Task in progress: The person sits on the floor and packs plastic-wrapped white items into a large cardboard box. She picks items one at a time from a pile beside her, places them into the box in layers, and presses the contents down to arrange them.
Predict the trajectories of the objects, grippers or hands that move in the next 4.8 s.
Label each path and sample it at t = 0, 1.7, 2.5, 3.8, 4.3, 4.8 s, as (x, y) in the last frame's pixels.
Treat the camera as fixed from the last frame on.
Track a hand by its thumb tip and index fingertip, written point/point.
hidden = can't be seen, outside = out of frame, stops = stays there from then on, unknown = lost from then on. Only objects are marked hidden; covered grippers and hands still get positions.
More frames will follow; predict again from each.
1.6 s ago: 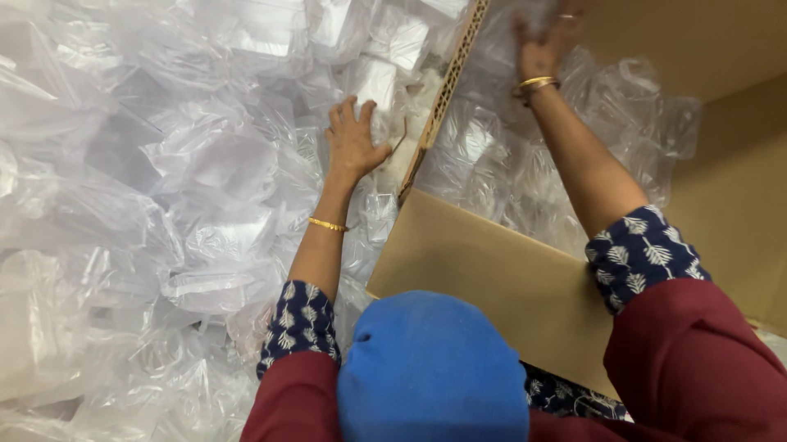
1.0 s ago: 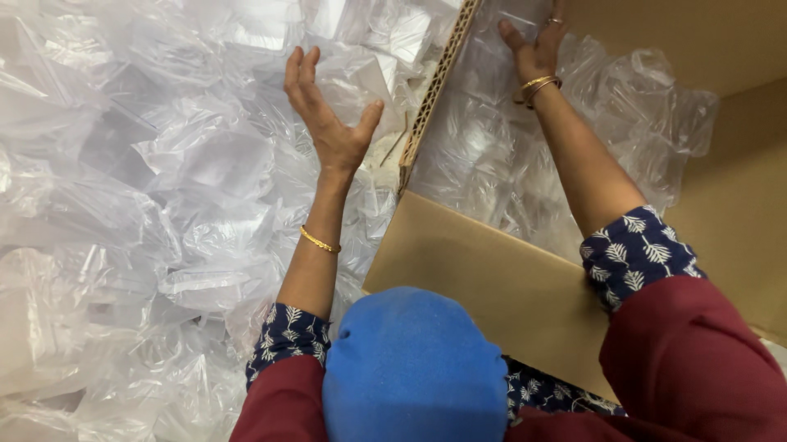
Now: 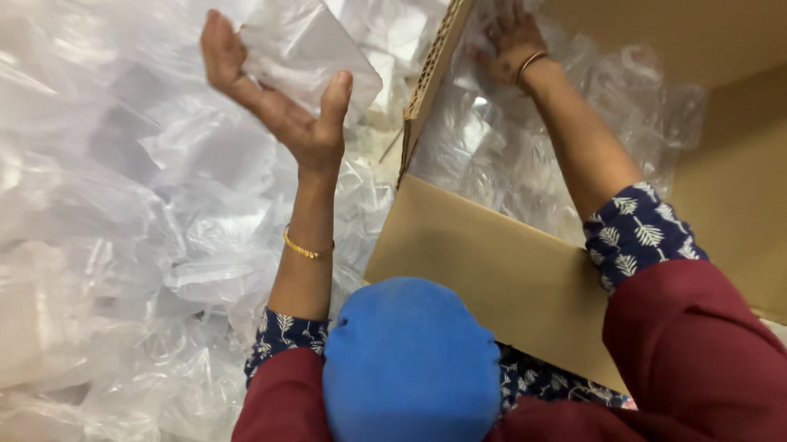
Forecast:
plastic-wrapped white block: (307, 59) (627, 15) hidden hidden hidden hidden
plastic-wrapped white block: hidden outside outside outside (547, 18) (536, 24)
left hand: (349, 74)/(225, 33) outside outside (402, 52)/outside (373, 39)/outside unknown
right hand: (460, 59)/(478, 19) (662, 42)/outside (538, 116)/outside outside outside outside

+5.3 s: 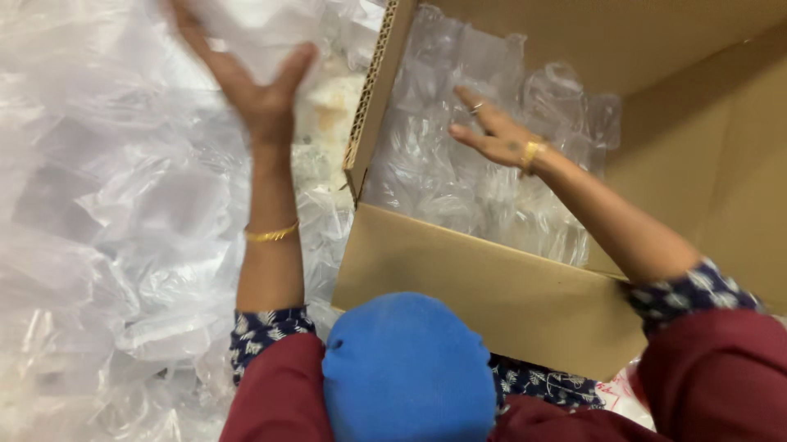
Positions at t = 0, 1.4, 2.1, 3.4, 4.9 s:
plastic-wrapped white block: hidden (338, 217) (159, 297) (534, 99) hidden
left hand: (307, 58)/outside (347, 229)/(354, 222) (188, 240)/(63, 196) (424, 205)/(398, 148) (372, 319)/(382, 290)
right hand: (448, 131)/(458, 79) (487, 207)/(489, 181) (494, 229)/(508, 139) (541, 123)/(560, 76) (500, 197)/(504, 161)

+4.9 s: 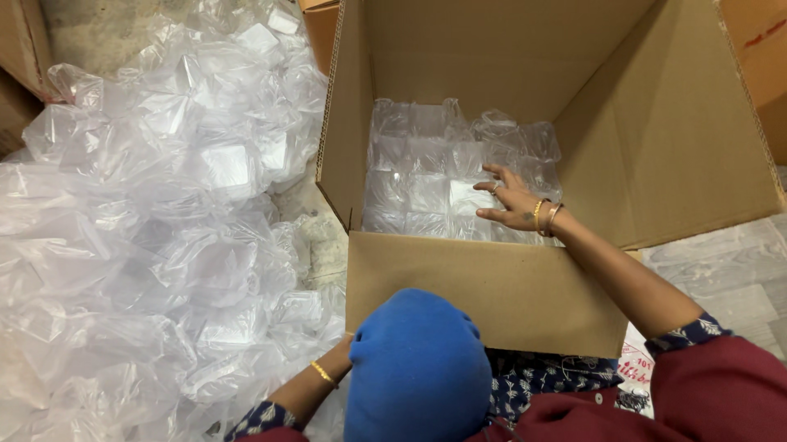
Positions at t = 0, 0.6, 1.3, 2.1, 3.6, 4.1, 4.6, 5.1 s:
plastic-wrapped white block: hidden hidden (235, 279) (503, 159) (542, 203) (528, 184) stops
left hand: (399, 354)/(404, 328) (391, 330)/(388, 298) (209, 317)/(194, 268) (471, 192)/(446, 129) (286, 242)/(263, 229) (411, 295)/(409, 277) (422, 292)/(421, 270) (368, 316)/(366, 289)
right hand: (480, 216)/(477, 188) (483, 216)/(482, 197) (482, 205)/(475, 189) (544, 157)/(493, 137) (544, 197)/(543, 178) (521, 228)/(517, 194) (524, 228)/(513, 211) (514, 225)/(513, 209)

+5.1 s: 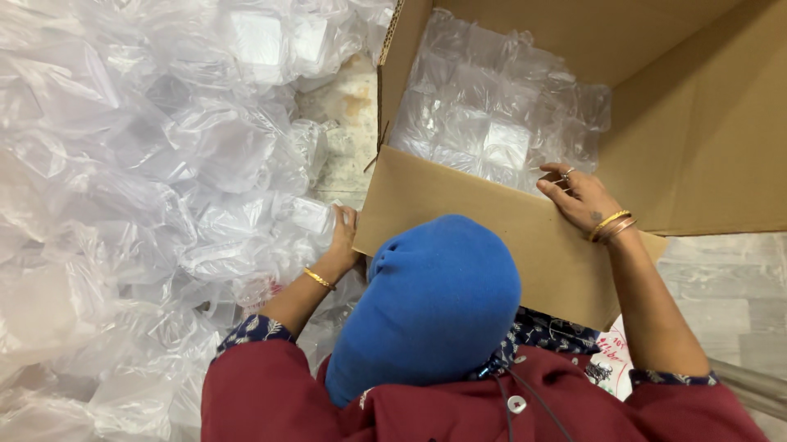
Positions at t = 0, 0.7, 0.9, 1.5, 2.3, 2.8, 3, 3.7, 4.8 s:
plastic-wrapped white block: (307, 219) (307, 219) (307, 219) (307, 219) (313, 144) (333, 153) (246, 138) (630, 124) (589, 181)
left hand: (365, 243)/(368, 217) (380, 252)/(382, 230) (385, 251)/(387, 227) (345, 259)/(345, 228) (340, 165)/(328, 135) (344, 166)/(324, 136) (266, 157)/(218, 138) (314, 150)/(288, 122) (332, 203)/(311, 165)
right hand: (542, 184)/(544, 169) (542, 180)/(545, 166) (541, 180)/(544, 167) (541, 180)/(542, 164) (520, 184)/(516, 165) (543, 190)/(536, 170) (539, 182)/(539, 151) (637, 96)/(660, 74) (585, 209)/(603, 156)

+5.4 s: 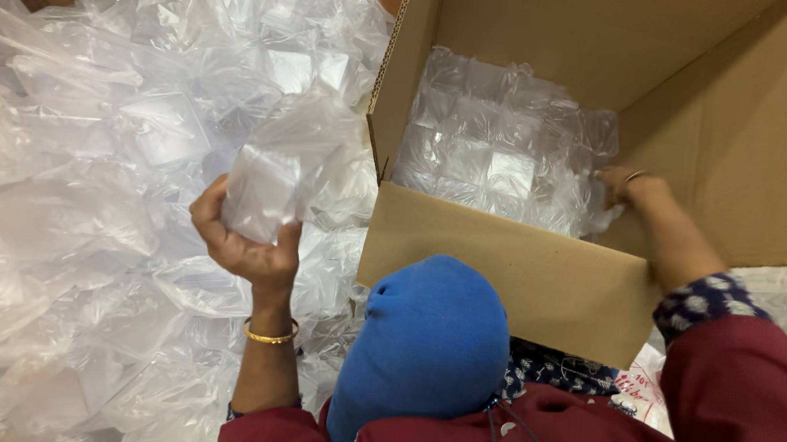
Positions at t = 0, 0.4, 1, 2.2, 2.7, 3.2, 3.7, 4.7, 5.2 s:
plastic-wrapped white block: (277, 178) (428, 145) (607, 102) (598, 148) hidden hidden hidden hidden hidden
plastic-wrapped white block: hidden hidden hidden (495, 149) (630, 114) (618, 115) (611, 123) stops
left hand: (297, 208)/(229, 184) (449, 201)/(405, 152) (325, 153)/(302, 137) (474, 193)/(474, 144) (459, 157)/(445, 122) (454, 157)/(444, 125) (406, 180)/(398, 171) (381, 244)/(379, 220) (342, 226)/(310, 202)
right hand: (605, 209)/(593, 174) (541, 185)/(549, 120) (615, 87)/(635, 57) (461, 191)/(462, 181) (591, 139)/(592, 88) (591, 137)/(588, 89) (547, 141)/(555, 102) (513, 231)/(503, 176) (565, 167)/(598, 140)

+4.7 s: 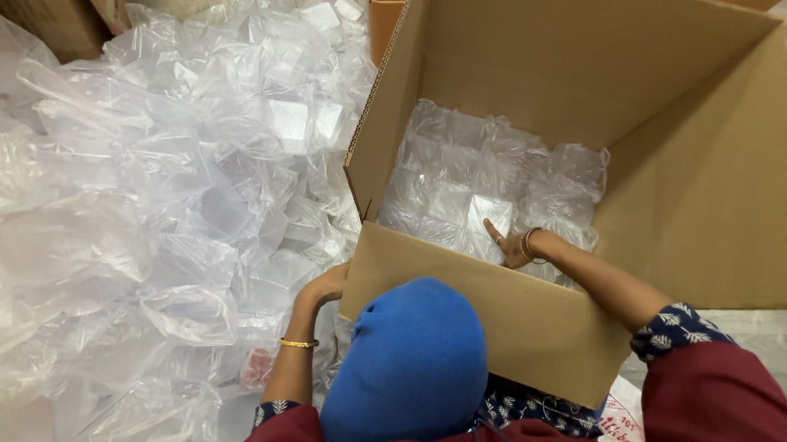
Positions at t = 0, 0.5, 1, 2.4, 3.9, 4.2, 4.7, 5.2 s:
plastic-wrapped white block: hidden (324, 256) (357, 204) (554, 239) hidden hidden hidden hidden
crumpled clear plastic bag: hidden hidden hidden hidden (573, 146) (607, 168) (596, 194) (626, 201)
left hand: (369, 282)/(368, 259) (330, 263)/(301, 240) (368, 222)/(328, 200) (450, 217)/(445, 213) (385, 331)/(378, 293) (373, 323)/(362, 296) (351, 298)/(342, 278) (373, 329)/(359, 312)
right hand: (497, 271)/(487, 219) (544, 211)/(574, 187) (466, 221)/(489, 178) (505, 236)/(511, 187) (622, 187)/(611, 151) (647, 216)/(659, 176) (642, 204)/(661, 200) (682, 213)/(705, 202)

